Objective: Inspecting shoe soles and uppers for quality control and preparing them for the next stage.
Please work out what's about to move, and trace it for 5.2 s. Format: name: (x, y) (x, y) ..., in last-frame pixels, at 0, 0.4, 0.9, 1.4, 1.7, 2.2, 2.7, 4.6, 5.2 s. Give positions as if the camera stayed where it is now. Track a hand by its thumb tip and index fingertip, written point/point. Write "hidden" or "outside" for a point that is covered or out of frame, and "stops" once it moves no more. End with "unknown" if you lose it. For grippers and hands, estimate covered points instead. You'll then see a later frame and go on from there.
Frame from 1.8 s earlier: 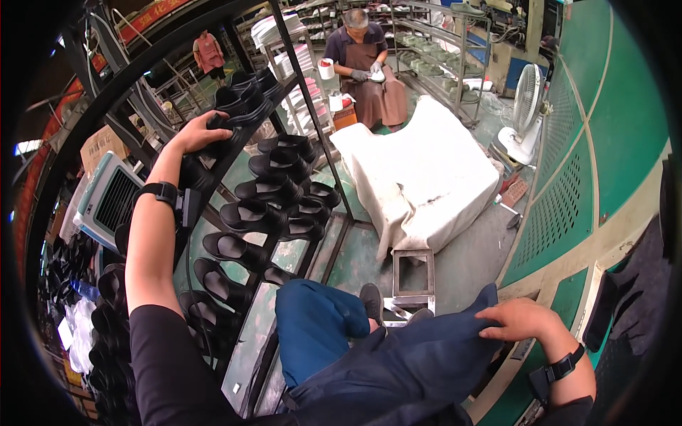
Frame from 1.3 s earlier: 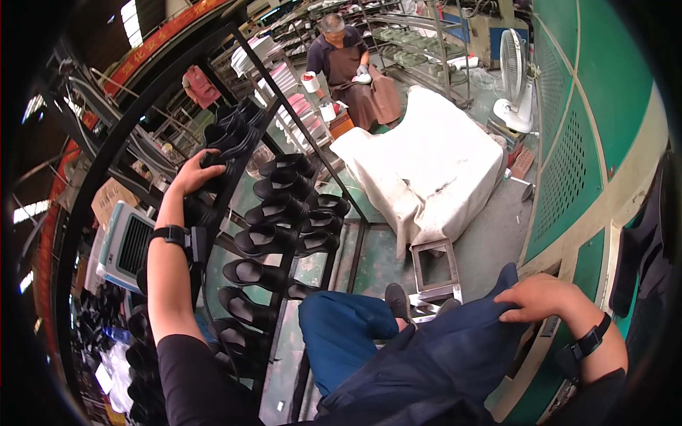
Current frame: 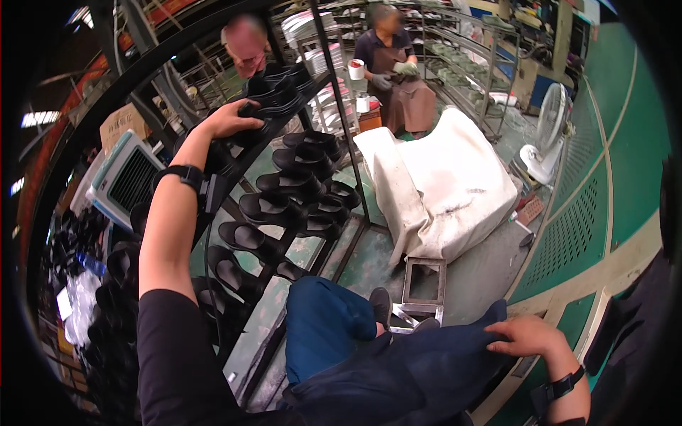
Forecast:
left hand: (259, 126)/(257, 107) (256, 125)/(255, 106) (256, 123)/(255, 106) (258, 124)/(257, 104) (259, 125)/(257, 106) (260, 125)/(258, 107) (261, 118)/(255, 87) unknown

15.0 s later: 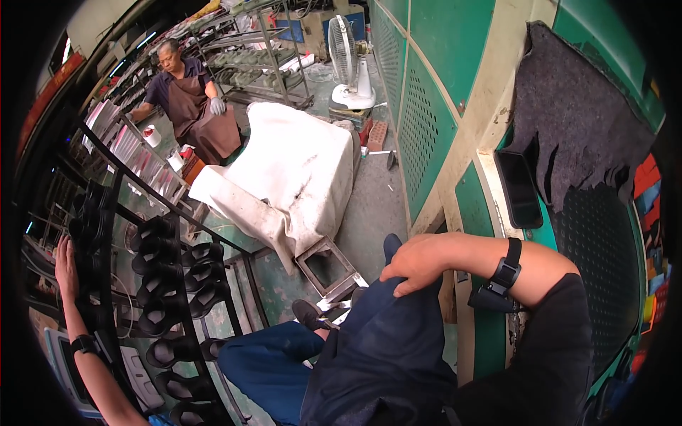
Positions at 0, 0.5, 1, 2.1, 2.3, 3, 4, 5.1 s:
left hand: (67, 247)/(67, 239) (69, 247)/(67, 238) (67, 247)/(73, 255) (66, 248)/(64, 238) (69, 249)/(70, 241) (71, 250)/(74, 248) (68, 247)/(66, 241) (73, 255)/(74, 244)

